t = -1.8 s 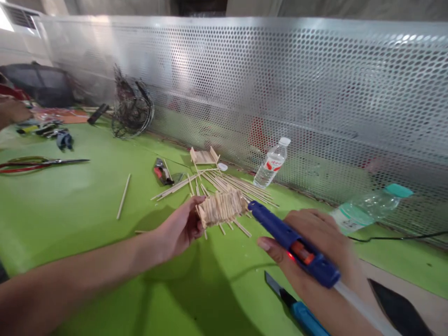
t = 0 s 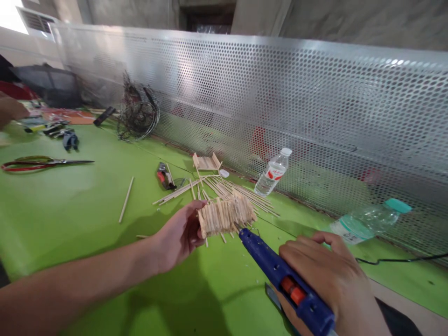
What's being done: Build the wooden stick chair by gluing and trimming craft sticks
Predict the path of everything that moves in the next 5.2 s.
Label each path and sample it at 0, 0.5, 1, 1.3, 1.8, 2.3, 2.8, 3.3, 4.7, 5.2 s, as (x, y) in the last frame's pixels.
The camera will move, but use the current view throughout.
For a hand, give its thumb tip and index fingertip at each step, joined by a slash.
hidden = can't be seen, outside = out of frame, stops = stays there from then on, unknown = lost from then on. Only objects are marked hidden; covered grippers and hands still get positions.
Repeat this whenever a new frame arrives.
blue hot glue gun: (284, 279) (286, 267) (290, 270) (292, 274) (289, 277) (284, 275) (283, 270) (287, 273) (279, 271) (276, 272)
right hand: (278, 267)/(294, 286) (276, 257)/(273, 252) (274, 254)/(286, 270) (277, 259)/(285, 271) (276, 266)/(288, 275) (277, 270)/(286, 276) (276, 262)/(268, 252) (271, 261)/(279, 269) (272, 261)/(286, 280) (271, 265)/(279, 280)

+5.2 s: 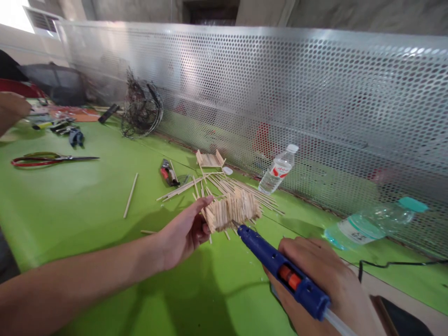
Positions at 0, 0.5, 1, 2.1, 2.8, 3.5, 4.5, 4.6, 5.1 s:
blue hot glue gun: (282, 271) (309, 271) (292, 268) (287, 271) (286, 265) (282, 263) (289, 266) (292, 263) (287, 271)
large wooden stick chair piece: (232, 210) (233, 213) (234, 219) hidden (233, 212) (231, 210) (227, 203) (226, 202) (232, 211)
left hand: (211, 199)/(215, 208) (211, 200)/(216, 210) (215, 204)/(218, 217) unknown
right hand: (277, 263)/(286, 279) (281, 255)/(292, 266) (282, 261)/(279, 261) (288, 265)/(284, 266) (290, 265)/(289, 271) (289, 265)/(287, 272) (277, 255)/(284, 265) (271, 250)/(276, 253) (256, 250)/(273, 253)

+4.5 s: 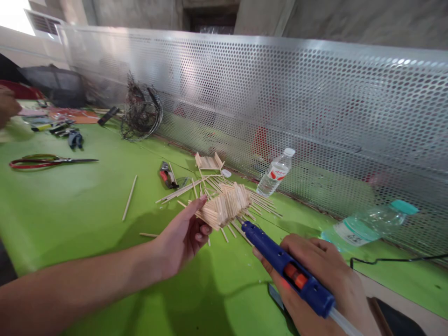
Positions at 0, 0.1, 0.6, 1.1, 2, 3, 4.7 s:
blue hot glue gun: (286, 267) (289, 264) (285, 272) (285, 271) (281, 273) (286, 270) (317, 250)
large wooden stick chair piece: (225, 205) (225, 205) (231, 214) (233, 219) (226, 207) (231, 216) (227, 216)
left hand: (207, 199)/(211, 211) (206, 199)/(210, 210) (211, 208)/(216, 217) (215, 212)/(219, 219) (207, 203)/(213, 208) (213, 208)/(218, 218) (206, 205)/(213, 212)
right hand: (274, 257)/(281, 266) (269, 252)/(274, 255) (254, 252)/(271, 254) (257, 253)/(280, 270) (279, 269)/(284, 279) (282, 263)/(279, 262) (285, 234)/(295, 244)

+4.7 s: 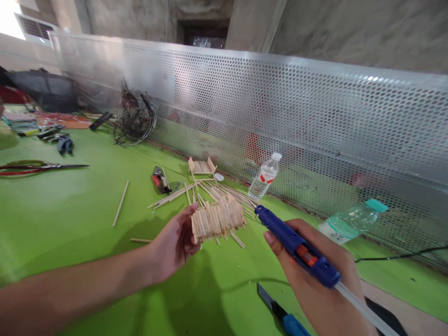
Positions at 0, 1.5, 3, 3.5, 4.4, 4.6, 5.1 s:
blue hot glue gun: (296, 245) (279, 270) (269, 272) (275, 262) (268, 271) (268, 271) (287, 257)
right hand: (268, 232)/(278, 241) (249, 251)/(263, 265) (260, 261)/(265, 279) (248, 247)/(255, 252) (260, 264)/(266, 275) (262, 266)/(266, 276) (260, 243)/(276, 263)

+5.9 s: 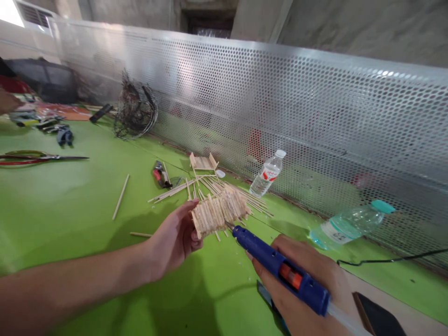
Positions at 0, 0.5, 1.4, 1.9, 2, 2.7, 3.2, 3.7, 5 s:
blue hot glue gun: (280, 269) (283, 276) (283, 270) (285, 269) (289, 264) (282, 265) (283, 257) (280, 260) (293, 254)
right hand: (272, 261)/(278, 279) (268, 264)/(280, 281) (249, 252)/(277, 285) (263, 254)/(275, 271) (260, 250)/(276, 269) (259, 251)/(275, 275) (254, 246)/(269, 256) (255, 246)/(275, 273) (263, 243)/(278, 263)

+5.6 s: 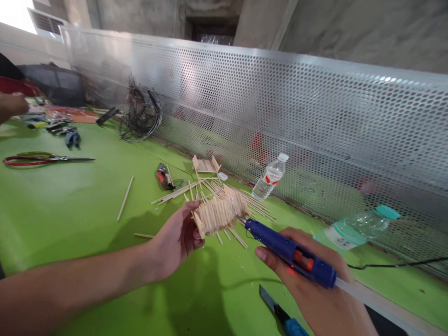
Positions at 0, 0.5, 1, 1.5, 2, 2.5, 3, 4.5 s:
blue hot glue gun: (290, 252) (292, 254) (306, 262) (296, 267) (283, 261) (291, 270) (294, 269) (273, 277)
large wooden stick chair piece: (221, 212) (221, 215) (224, 221) stops
left hand: (199, 203)/(207, 211) (201, 205)/(209, 213) (204, 208)/(211, 214) (204, 209)/(212, 217) stops
right hand: (261, 240)/(275, 253) (263, 241)/(276, 254) (271, 246)/(294, 271) (271, 249)/(293, 279) (258, 247)/(269, 260) (265, 250)/(284, 278) (262, 251)/(278, 271) (265, 267)/(260, 263)

